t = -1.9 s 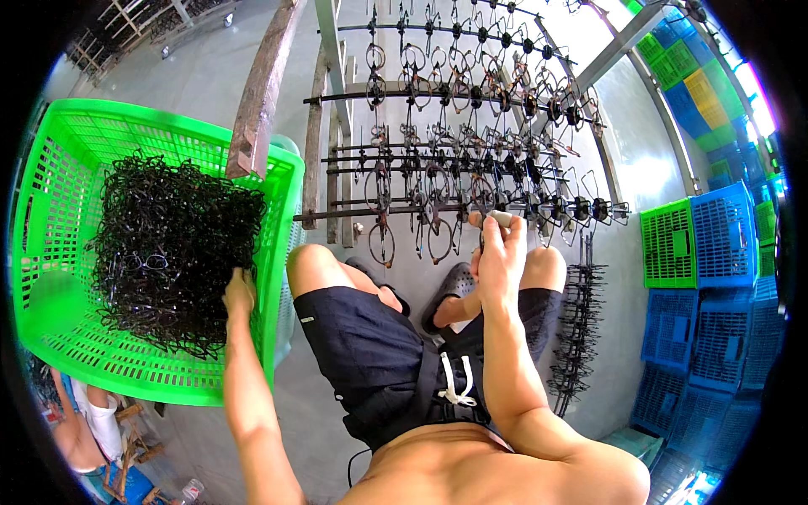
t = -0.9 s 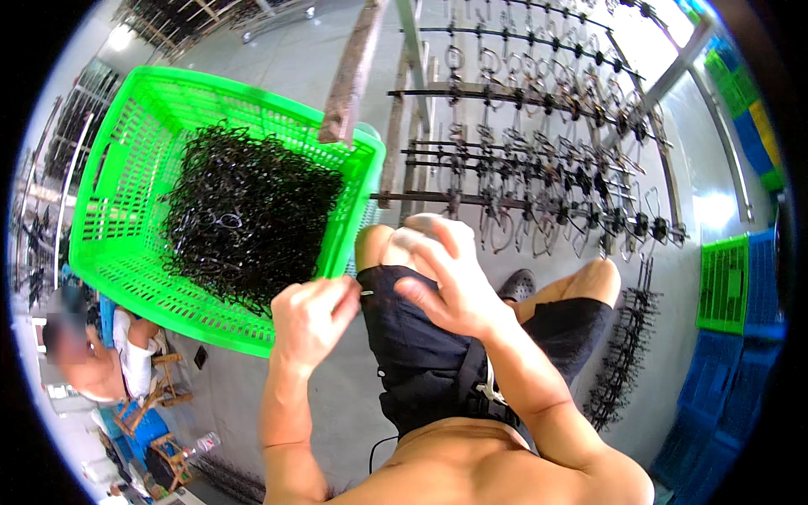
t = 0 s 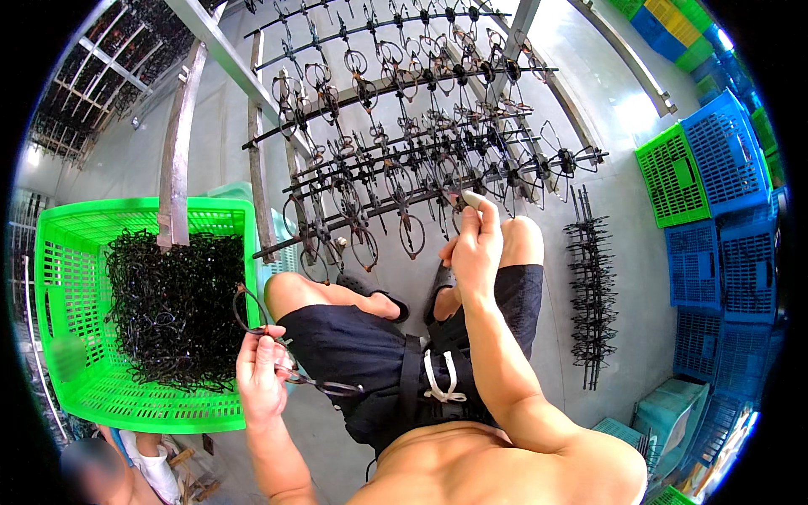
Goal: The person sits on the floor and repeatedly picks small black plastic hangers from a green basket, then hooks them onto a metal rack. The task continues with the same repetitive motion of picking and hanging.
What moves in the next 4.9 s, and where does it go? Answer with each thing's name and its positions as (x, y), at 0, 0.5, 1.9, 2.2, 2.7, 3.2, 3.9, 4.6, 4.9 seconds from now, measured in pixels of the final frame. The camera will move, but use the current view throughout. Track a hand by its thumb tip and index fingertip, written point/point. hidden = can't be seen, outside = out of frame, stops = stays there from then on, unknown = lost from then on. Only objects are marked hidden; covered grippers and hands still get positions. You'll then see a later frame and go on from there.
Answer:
dark eyeglass frame: (454, 217) (447, 216) (482, 202) (482, 202) (482, 202) hidden hidden hidden hidden
dark eyeglass frame: (322, 384) (329, 336) (495, 205) (498, 206) (519, 196) (519, 196) hidden hidden hidden
dark eyeglass frame: (258, 322) (266, 321) (382, 303) (415, 286) (438, 291) (535, 194) (525, 197) (519, 191) (519, 191)
left hand: (265, 336)/(279, 334) (286, 323)/(300, 324) (378, 308)/(380, 308) (402, 299)/(408, 286) (429, 291)/(428, 273) (236, 301)/(229, 307) (247, 306)/(242, 310) (244, 340)/(238, 336) (216, 335)/(220, 335)
right hand: (468, 210)/(465, 200) (462, 193)/(460, 192) (500, 191)/(501, 192) (497, 182)/(497, 188) (471, 276)/(470, 243) (544, 180)/(542, 181) (537, 175)/(540, 172) (522, 222)/(532, 207) (436, 265)/(436, 247)

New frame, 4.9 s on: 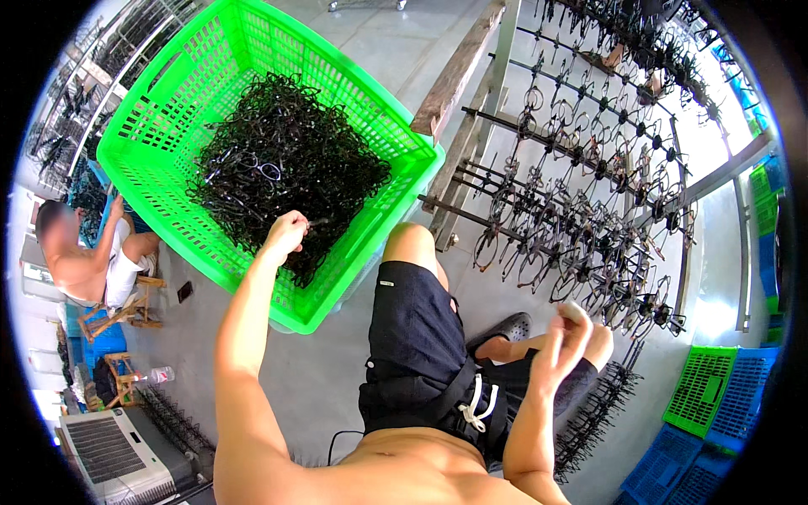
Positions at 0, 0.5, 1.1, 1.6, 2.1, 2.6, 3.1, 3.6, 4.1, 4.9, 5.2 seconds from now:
dark eyeglass frame: (311, 227) (446, 301) (645, 334) (646, 323) (649, 325) (649, 325) (649, 325) (649, 325) hidden hidden hidden
dark eyeglass frame: hidden (441, 361) (530, 349) (566, 355) (609, 358) (674, 354) (668, 336) (662, 337) hidden hidden hidden
dark eyeglass frame: hidden hidden hidden hidden hidden hidden hidden hidden (296, 224) (375, 237) (439, 325)
dark eyeglass frame: hidden hidden hidden hidden hidden hidden hidden hidden hidden (317, 194) (424, 281)
left hand: (307, 224)/(311, 227) (421, 289)/(424, 299) (504, 344)/(511, 336) (546, 344)/(548, 340) (597, 339)/(606, 336) (560, 298)/(565, 280) (310, 244)/(297, 238) (313, 244)/(302, 243) (296, 229)/(298, 220) (327, 224)/(324, 201) (412, 295)/(418, 283)
right hand: (559, 321)/(568, 309) (465, 325)/(461, 298) (660, 330)/(658, 329) (664, 315)/(661, 317) (651, 350)/(667, 331) (678, 355)/(677, 349) (677, 330)/(676, 330) (677, 330)/(674, 329) (688, 311)/(673, 323) (629, 356)/(632, 358) (514, 333)/(485, 328)

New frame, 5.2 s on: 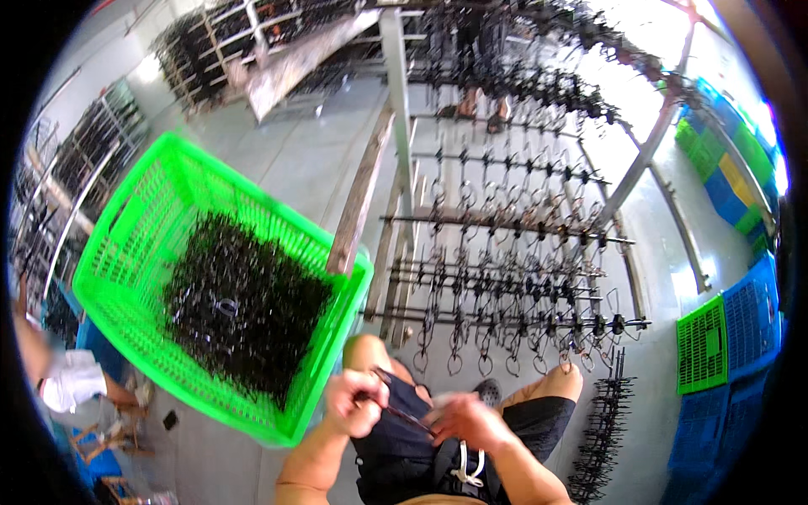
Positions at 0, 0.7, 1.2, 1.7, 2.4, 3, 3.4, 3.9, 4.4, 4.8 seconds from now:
dark eyeglass frame: (407, 414) (428, 341) (426, 339) (424, 350) (426, 343) stops
dark eyeglass frame: (376, 385) (323, 376) (326, 382) (369, 361) (493, 372) (461, 341) (464, 342) (466, 353) stops
dark eyeglass frame: hidden hidden hidden hidden hidden hidden (262, 330) (253, 325) (359, 364) (398, 361)
dark eyeglass frame: hidden hidden hidden hidden hidden hidden hidden (264, 353) (343, 409) (360, 418)
dark eyeglass frame: hidden hidden hidden hidden hidden hidden hidden (247, 351) (305, 364) (326, 386)
left hand: (372, 397)/(373, 387) (326, 387)/(327, 377) (327, 383)/(328, 376) (371, 367)/(371, 363) (320, 342)/(318, 332) (279, 375)/(274, 364) (263, 335)/(262, 336) (258, 343)/(260, 339) (348, 393)/(353, 383) (371, 410)/(378, 400)
right hand: (476, 400)/(450, 404) (434, 332)/(435, 330) (429, 320)/(435, 322) (436, 318)/(442, 317) (497, 359)/(496, 358) (474, 330)/(474, 331) (474, 320)/(477, 323) (421, 356)/(435, 338) (398, 358)/(383, 353) (379, 366)/(367, 361)

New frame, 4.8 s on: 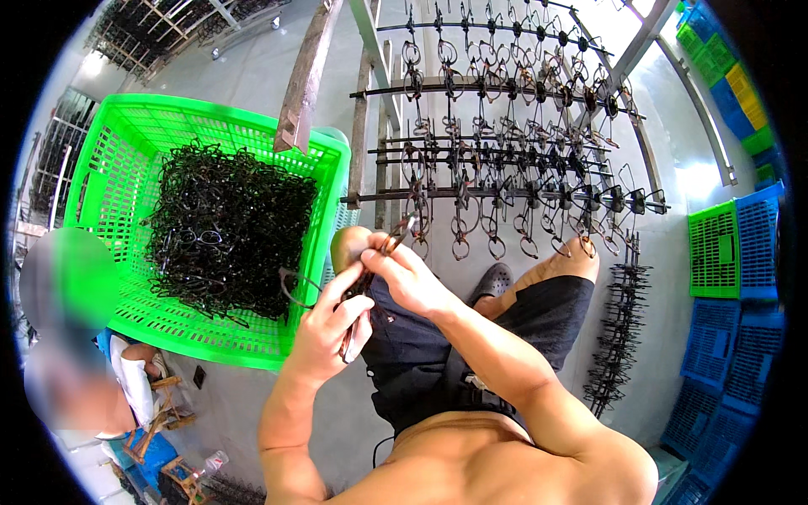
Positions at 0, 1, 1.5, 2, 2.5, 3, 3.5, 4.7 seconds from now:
dark eyeglass frame: (389, 246) (437, 300) (502, 221) (498, 224) stops
dark eyeglass frame: (351, 322) (409, 341) (392, 292) (397, 294) (420, 302) (541, 220) (533, 222) (536, 229)
dark eyeglass frame: (307, 290) (375, 337) (348, 310) (349, 302) (391, 317) (393, 280) (389, 281) (581, 233)
dark eyeglass frame: hidden hidden (376, 329) (377, 324) (401, 328) (421, 305) (409, 311) (375, 304)
left hand: (364, 310)/(367, 296) (382, 316)/(402, 295) (371, 298)/(373, 286) (378, 292)/(385, 285) (398, 287)/(419, 285) (423, 293)/(433, 284) (413, 286)/(417, 276) (360, 310)/(367, 302)
right hand: (365, 255)/(352, 251) (458, 301)/(461, 289) (517, 204)/(513, 204) (512, 196)/(516, 201) (450, 309)/(431, 272) (559, 203)/(557, 202) (557, 195)/(559, 196) (594, 212)/(590, 213)

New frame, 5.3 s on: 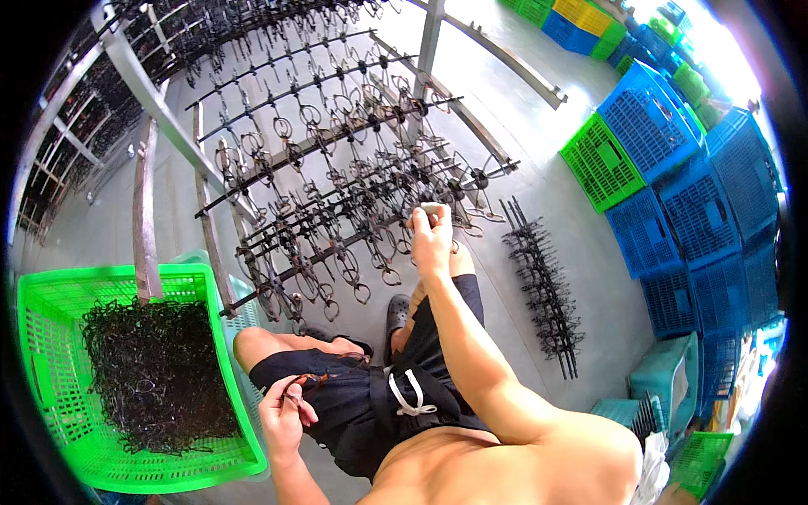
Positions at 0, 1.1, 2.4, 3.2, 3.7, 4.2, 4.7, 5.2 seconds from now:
dark eyeglass frame: (309, 380) (375, 354) (404, 275) (472, 219) (453, 224) (443, 217) (439, 210) (442, 209)
dark eyeglass frame: (290, 398) hidden (371, 336) (338, 374) (315, 374) (263, 345) (261, 312) (265, 310)
left hand: (293, 386)/(303, 383) (333, 360)/(339, 341) (364, 341)/(361, 329) (346, 366)/(347, 370) (310, 362)/(322, 369) (246, 330)/(232, 320) (253, 292)/(262, 300) (258, 286)/(256, 291)
right hand: (416, 211)/(420, 210) (356, 351)/(348, 366) (402, 300)/(398, 271) (477, 203)/(474, 202) (455, 214)/(453, 210) (445, 209)/(442, 206) (445, 202)/(441, 204) (445, 197)/(443, 199)

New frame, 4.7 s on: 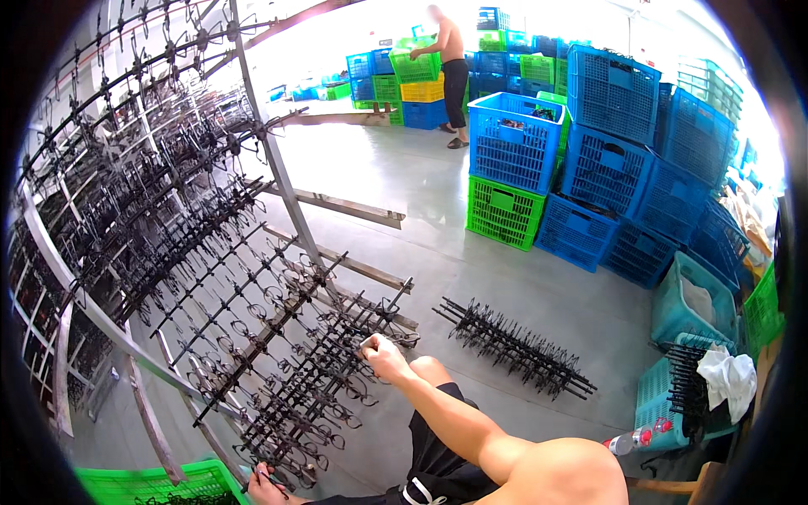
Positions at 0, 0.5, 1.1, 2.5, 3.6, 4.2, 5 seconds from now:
dark eyeglass frame: (269, 480) (271, 478) (267, 482) (263, 503) (335, 436) (353, 419) (379, 338)
left hand: (256, 467)/(267, 472) (257, 462)/(259, 467) (253, 467)/(261, 468) (240, 492)/(248, 488) (321, 433)/(324, 427) (284, 455)/(280, 447) (319, 487)/(320, 487)
right hand: (365, 350)/(365, 352) (363, 346)/(364, 348) (370, 349)/(370, 349) (349, 340)/(352, 344) (353, 439)/(347, 438) (351, 417)/(351, 430) (373, 324)/(369, 327)

